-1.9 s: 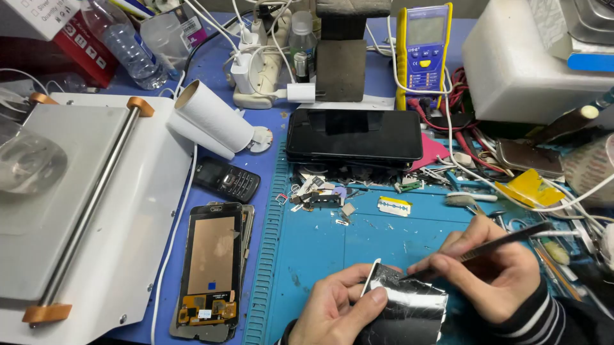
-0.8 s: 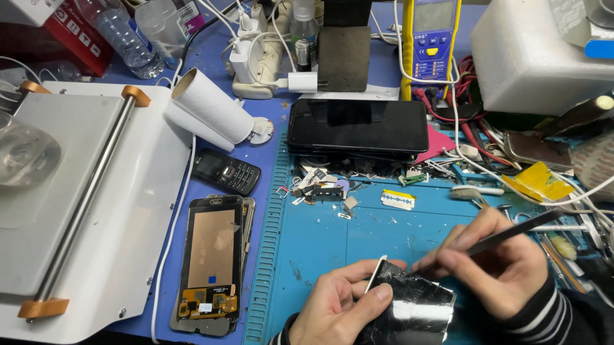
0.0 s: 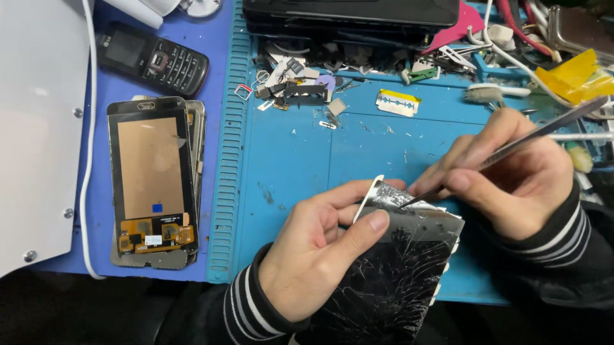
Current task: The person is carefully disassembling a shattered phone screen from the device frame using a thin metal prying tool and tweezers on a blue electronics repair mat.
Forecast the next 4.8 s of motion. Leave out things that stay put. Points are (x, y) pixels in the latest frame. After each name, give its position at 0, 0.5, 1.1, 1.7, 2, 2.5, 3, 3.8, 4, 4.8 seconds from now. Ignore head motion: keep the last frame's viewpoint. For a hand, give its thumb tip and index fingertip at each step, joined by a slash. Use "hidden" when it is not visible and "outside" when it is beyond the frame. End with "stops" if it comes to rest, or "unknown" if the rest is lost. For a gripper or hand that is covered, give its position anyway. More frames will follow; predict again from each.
shattered black phone screen: (386, 273) (389, 269) (394, 271) (394, 271) (394, 272) (396, 276) (404, 251) (405, 262) (395, 275) (390, 257)
thin metal prying tool: (503, 151) (513, 136) (510, 151) (513, 151) (504, 155) (508, 154) (505, 159) (510, 135) (497, 118) (485, 117)
left hand: (381, 225)/(401, 189) (384, 223)/(402, 187) (382, 225)/(402, 200) (382, 225)/(403, 197) (381, 225)/(403, 197) (385, 227)/(406, 199) (379, 237)/(398, 204) (384, 243)/(405, 209) (387, 235)/(403, 197) (384, 226)/(404, 180)
right hand: (454, 180)/(475, 163) (473, 153)/(490, 138) (476, 166)/(491, 144) (477, 158)/(500, 138) (467, 168)/(489, 145) (467, 171)/(485, 148) (450, 187)/(470, 174) (475, 153)/(477, 134) (470, 143)/(473, 108) (458, 150)/(461, 139)

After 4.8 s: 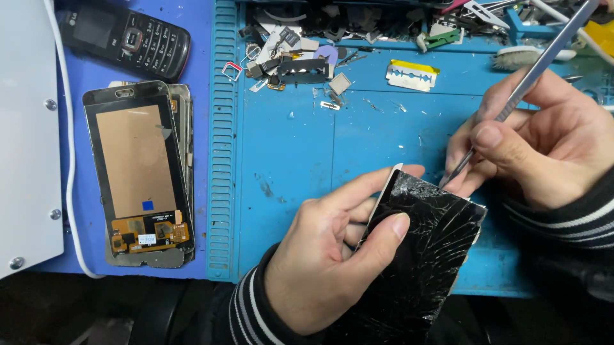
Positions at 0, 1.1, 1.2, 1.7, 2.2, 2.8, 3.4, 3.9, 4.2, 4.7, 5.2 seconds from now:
shattered black phone screen: (405, 266) (412, 281) (413, 280) (409, 279) (410, 278) stops
thin metal prying tool: (516, 96) (482, 110) (495, 105) (540, 109) (530, 105) (541, 108) (536, 124) (527, 122) (528, 123) (530, 121) (532, 116)
left hand: (398, 232)/(421, 175) (403, 236)/(423, 191) (403, 238)/(423, 187) (399, 233)/(416, 183) (399, 235)/(415, 183) (400, 237)/(408, 189) (399, 238)/(410, 189) (402, 240)/(417, 191) (402, 239)/(418, 188) (402, 236)/(413, 193) (399, 237)/(412, 191)
right hand: (481, 135)/(485, 122) (464, 155)/(451, 136) (473, 150)/(469, 137) (503, 129)/(507, 115) (485, 150)/(493, 137) (508, 115)/(520, 95) (494, 146)/(507, 119) (484, 152)/(500, 126) (483, 155)/(503, 125) (489, 153)/(511, 121) (490, 146)/(509, 122)

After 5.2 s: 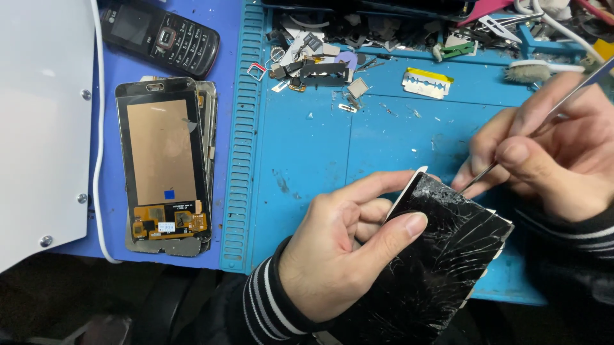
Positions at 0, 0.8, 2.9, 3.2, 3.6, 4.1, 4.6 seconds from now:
shattered black phone screen: (425, 269) (434, 257) (418, 214) (431, 209) (427, 235) (397, 264) (416, 285)
thin metal prying tool: (551, 117) (575, 97) (506, 139) (521, 136) (516, 147) (490, 169) (599, 205)
left hand: (413, 230)/(427, 186) (412, 231)/(426, 186) (599, 336)/(439, 321) unknown
right hand: (506, 146)/(527, 122) (518, 134)/(536, 121) (490, 154)/(469, 167) (501, 155)/(480, 162) (502, 169)/(483, 180) (471, 188)/(452, 181) outside/(600, 156)

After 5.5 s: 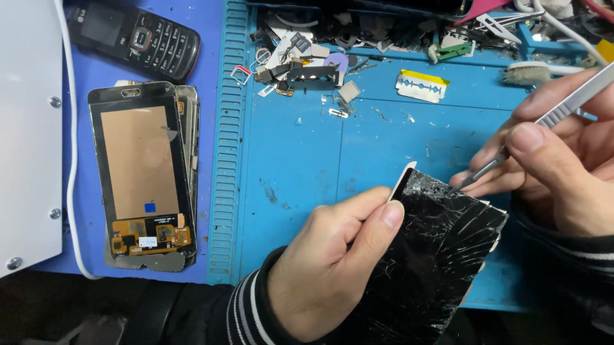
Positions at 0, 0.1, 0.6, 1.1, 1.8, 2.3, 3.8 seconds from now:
shattered black phone screen: (416, 266) (417, 267) (419, 273) (421, 283) (423, 288) (424, 292) (416, 283)
thin metal prying tool: (551, 119) (548, 119) (547, 123) (487, 123) (480, 130) (467, 133) (494, 121)
left hand: (395, 214)/(378, 249) (395, 215)/(378, 251) (399, 224)/(392, 254) (405, 228)/(419, 241) (410, 235)/(423, 241) (412, 238)/(422, 243) (405, 229)/(416, 233)
right hand: (528, 128)/(528, 99) (526, 128)/(524, 96) (518, 137)/(512, 99) (468, 151)/(447, 97) (465, 160)/(444, 121) (461, 165)/(435, 141) (471, 160)/(468, 142)

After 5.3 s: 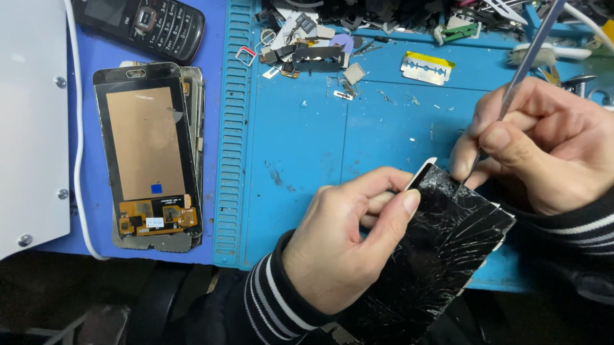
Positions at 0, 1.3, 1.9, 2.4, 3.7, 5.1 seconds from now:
shattered black phone screen: (422, 262) (423, 257) (419, 257) (420, 260) (418, 257) (434, 244)
thin metal prying tool: (510, 94) (534, 91) (500, 92) (513, 89) (539, 88) (500, 87)
right hand: (486, 131)/(488, 129) (502, 122)/(501, 104) (478, 126)/(471, 115) (485, 130)/(478, 119) (500, 120)/(496, 107) (477, 133)/(463, 123)

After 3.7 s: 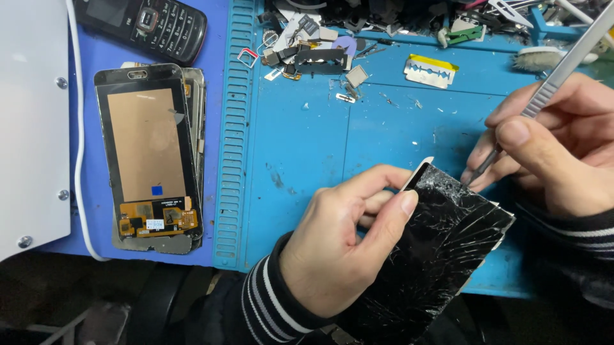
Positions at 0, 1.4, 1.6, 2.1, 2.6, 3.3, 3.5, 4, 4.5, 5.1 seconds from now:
shattered black phone screen: (422, 261) (438, 248) (442, 215) (439, 230) (434, 234) (422, 255) (411, 260) (407, 255) (404, 246) (407, 249)
thin metal prying tool: (545, 93) (506, 92) (488, 107) (489, 119) (496, 120) (508, 99) (513, 86) (510, 81) (550, 96) (526, 80)
left hand: (410, 206)/(430, 199) (409, 204)/(426, 197) (401, 201)/(413, 196) (402, 212)/(414, 207) (397, 212)/(411, 203) (404, 205)/(418, 201) (401, 196)/(416, 192) (401, 194)/(416, 188) (398, 186)/(411, 183) (400, 193)/(418, 185)
right hand: (506, 125)/(501, 111) (481, 137)/(468, 127) (472, 133)/(457, 130) (474, 144)/(459, 138) (478, 140)/(467, 131) (484, 139)/(474, 130) (484, 126)/(473, 121) (478, 128)/(476, 128) (504, 127)/(512, 124) (488, 115)/(490, 112)

